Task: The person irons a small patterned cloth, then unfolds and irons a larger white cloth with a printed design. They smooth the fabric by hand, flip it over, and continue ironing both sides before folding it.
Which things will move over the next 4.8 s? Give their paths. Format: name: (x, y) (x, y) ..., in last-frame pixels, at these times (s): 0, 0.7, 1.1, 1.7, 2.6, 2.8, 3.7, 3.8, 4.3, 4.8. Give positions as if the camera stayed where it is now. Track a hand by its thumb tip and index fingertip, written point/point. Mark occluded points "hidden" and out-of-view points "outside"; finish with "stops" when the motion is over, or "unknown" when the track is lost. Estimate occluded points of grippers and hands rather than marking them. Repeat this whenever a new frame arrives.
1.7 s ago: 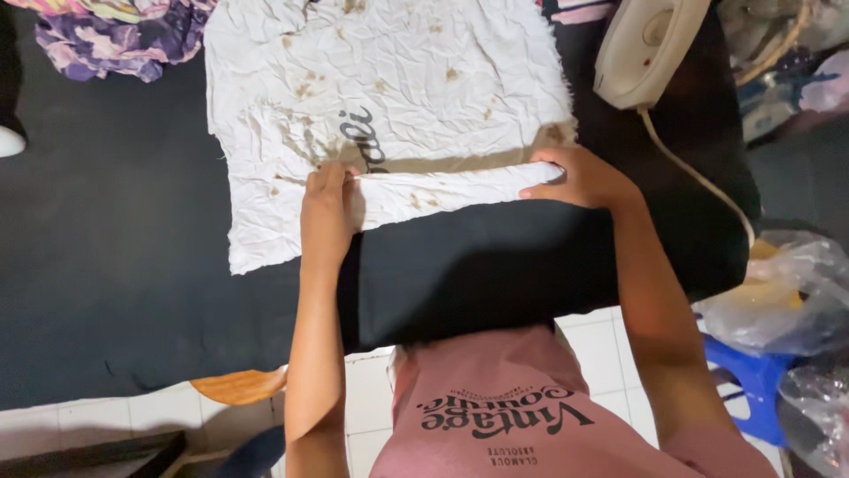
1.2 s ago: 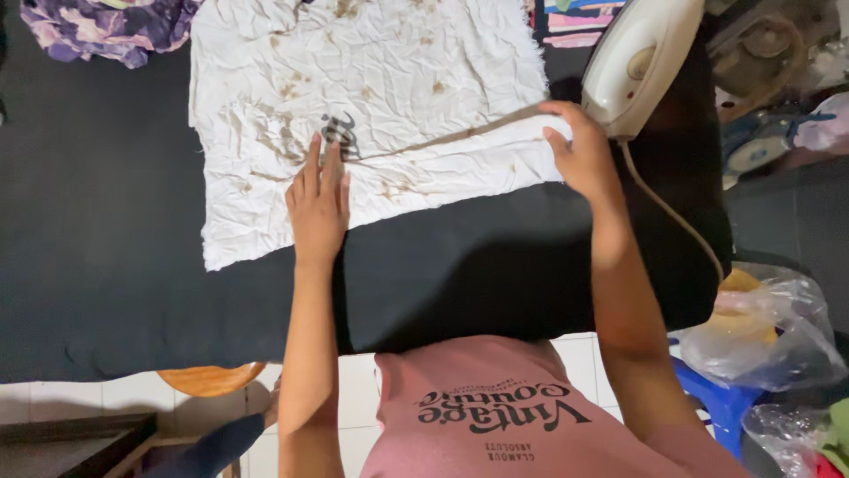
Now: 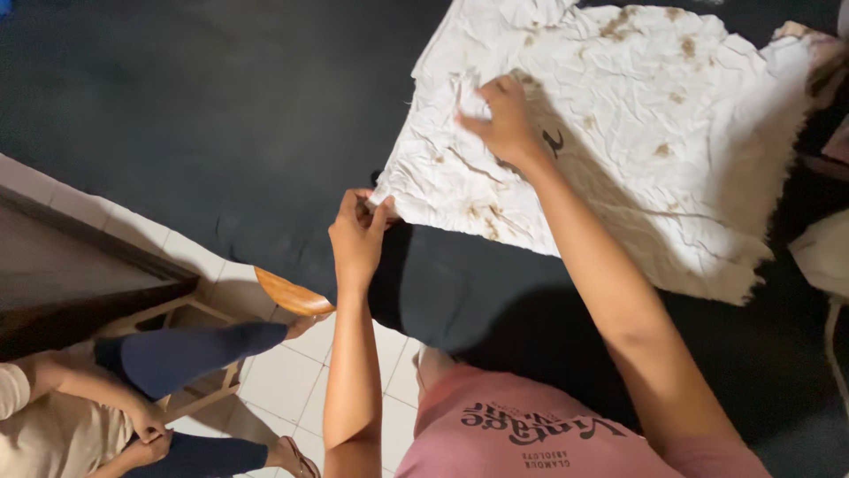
stained white printed cloth: (597, 146) (585, 151) (596, 143) (583, 141) (583, 143) (583, 139) (589, 136) (587, 143) (578, 156) (574, 187)
left hand: (391, 202)/(375, 198) (391, 210)/(384, 201) (389, 213)/(378, 180) (478, 196)/(442, 150) (506, 209)/(456, 145) (493, 198)/(450, 145) (407, 103)/(432, 74) (414, 90)/(444, 67) (425, 80)/(432, 66) (422, 73)/(429, 45)
right hand: (463, 117)/(479, 88) (473, 106)/(475, 71) (479, 95)/(485, 61) (514, 125)/(527, 131) (481, 123)/(515, 88) (487, 138)/(487, 112) (538, 126)/(557, 87) (555, 74)/(581, 36) (546, 29)/(575, 1) (472, 219)/(477, 180)

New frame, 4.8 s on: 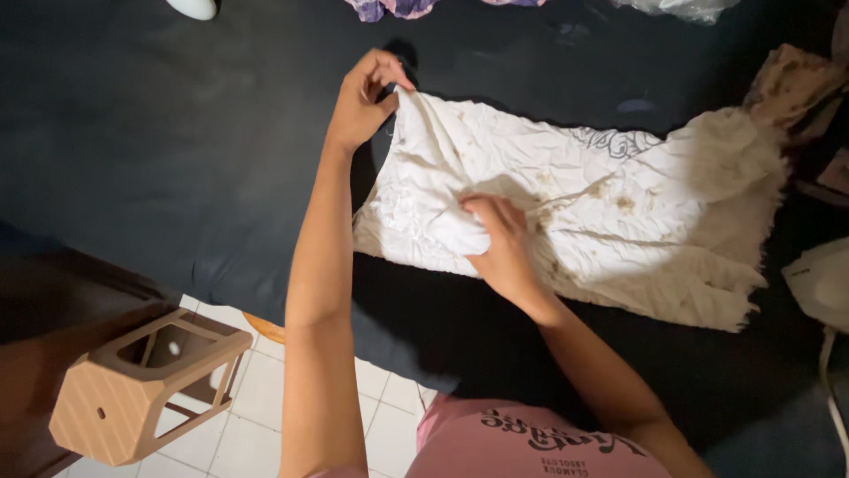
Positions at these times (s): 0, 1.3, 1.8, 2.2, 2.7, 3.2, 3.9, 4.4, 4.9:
stained white printed cloth: (564, 212) (531, 197) (529, 204) (526, 201) (518, 202) (518, 203) (522, 219) (517, 222) (520, 213)
left hand: (405, 97)/(411, 70) (479, 222)/(496, 189) (451, 226)/(489, 201) (509, 177)/(516, 144) (501, 169)/(492, 124) (511, 197)/(501, 150) (537, 212)/(529, 161) (546, 221)/(546, 171) (547, 223)/(543, 170)
right hand: (461, 245)/(465, 208) (640, 180)/(626, 145) (704, 272)/(701, 254) (706, 194)/(706, 158) (659, 210)/(692, 183) (631, 216)/(669, 192) (662, 242)/(698, 212) (631, 268)/(663, 242) (619, 241)/(663, 205)

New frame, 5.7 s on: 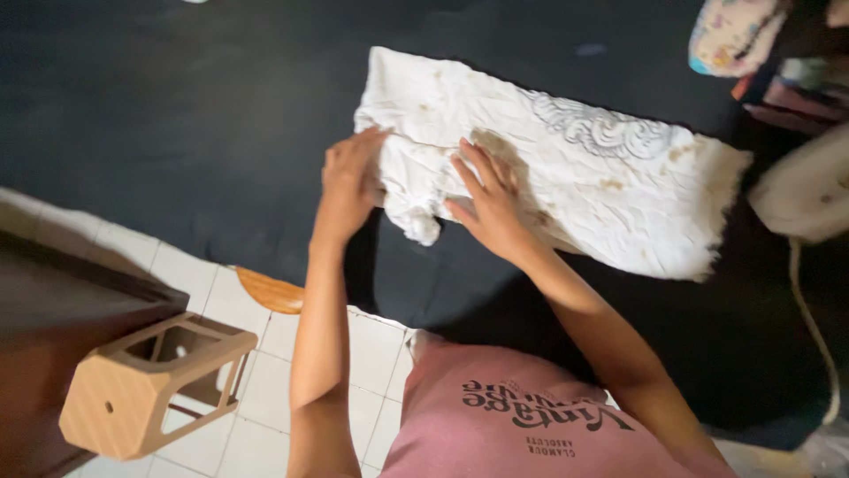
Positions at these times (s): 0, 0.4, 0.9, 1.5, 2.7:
left hand: (363, 178)/(382, 135) (392, 221)/(379, 171) (388, 249)/(361, 205) (439, 196)/(424, 154) (413, 74)/(401, 80)
right hand: (448, 206)/(452, 159) (409, 224)/(402, 179) (399, 247)/(377, 208) (464, 194)/(466, 183) (493, 124)/(495, 119)

